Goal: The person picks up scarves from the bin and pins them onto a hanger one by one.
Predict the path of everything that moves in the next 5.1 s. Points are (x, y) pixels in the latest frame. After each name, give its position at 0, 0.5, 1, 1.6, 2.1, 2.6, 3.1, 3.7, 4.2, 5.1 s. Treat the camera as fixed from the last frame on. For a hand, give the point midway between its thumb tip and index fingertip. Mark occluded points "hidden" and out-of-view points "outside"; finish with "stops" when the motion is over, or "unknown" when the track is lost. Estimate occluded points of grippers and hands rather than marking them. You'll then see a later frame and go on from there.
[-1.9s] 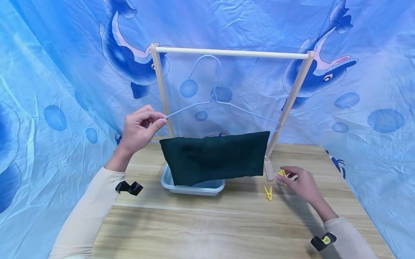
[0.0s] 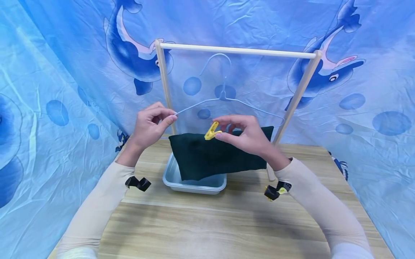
yellow clothespin: (211, 131) (193, 128) (186, 131) (182, 134) (181, 134) (178, 133) (174, 131) stops
right hand: (211, 130) (191, 124) (182, 126) (177, 130) (175, 132) (179, 132) (213, 133) (261, 146) (268, 169) (266, 188)

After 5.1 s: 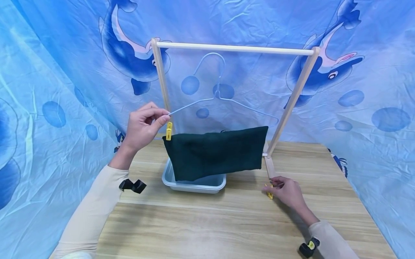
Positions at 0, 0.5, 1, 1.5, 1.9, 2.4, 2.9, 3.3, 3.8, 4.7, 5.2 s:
yellow clothespin: (270, 192) (270, 191) (271, 186) (274, 178) (284, 168) (289, 154) (287, 135) (282, 131) (278, 134) (273, 132) (272, 133)
right hand: (265, 186) (263, 188) (265, 186) (269, 178) (277, 167) (287, 153) (290, 135) (286, 131) (280, 131) (272, 132) (277, 129)

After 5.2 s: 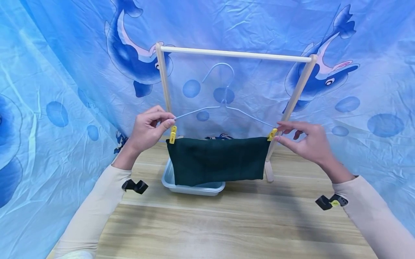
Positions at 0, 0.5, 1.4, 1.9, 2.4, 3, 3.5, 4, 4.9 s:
light blue wire hanger: (224, 106) (225, 108) (225, 110) (229, 111) (236, 109) (244, 106) (256, 104) (266, 103) (280, 97)
dark green scarf: (219, 160) (219, 161) (220, 162) (223, 162) (230, 162) (236, 162) (246, 161) (254, 161) (265, 154)
yellow clothespin: (173, 135) (174, 135) (175, 137) (178, 137) (185, 136) (191, 133) (201, 130) (209, 127) (225, 114)
yellow clothespin: (272, 135) (274, 137) (274, 141) (275, 142) (282, 144) (289, 145) (301, 145) (310, 148) (325, 147)
left hand: (169, 121) (170, 122) (171, 123) (176, 125) (184, 124) (180, 115) (158, 103) (162, 105) (166, 109)
right hand: (276, 132) (270, 118) (249, 121) (252, 121) (260, 119) (267, 118) (280, 117) (290, 117) (304, 113)

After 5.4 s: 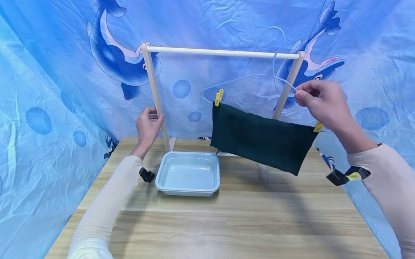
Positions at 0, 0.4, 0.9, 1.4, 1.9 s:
light blue wire hanger: (272, 76) (265, 69) (258, 78) (255, 89) hidden
dark green scarf: (262, 139) (257, 130) (253, 135) (249, 140) hidden
yellow clothespin: (219, 98) (218, 89) (221, 95) (218, 101) hidden
yellow clothespin: (319, 127) (308, 120) (296, 128) (290, 136) hidden
right hand: (295, 90) (286, 84) (276, 95) (272, 105) unknown

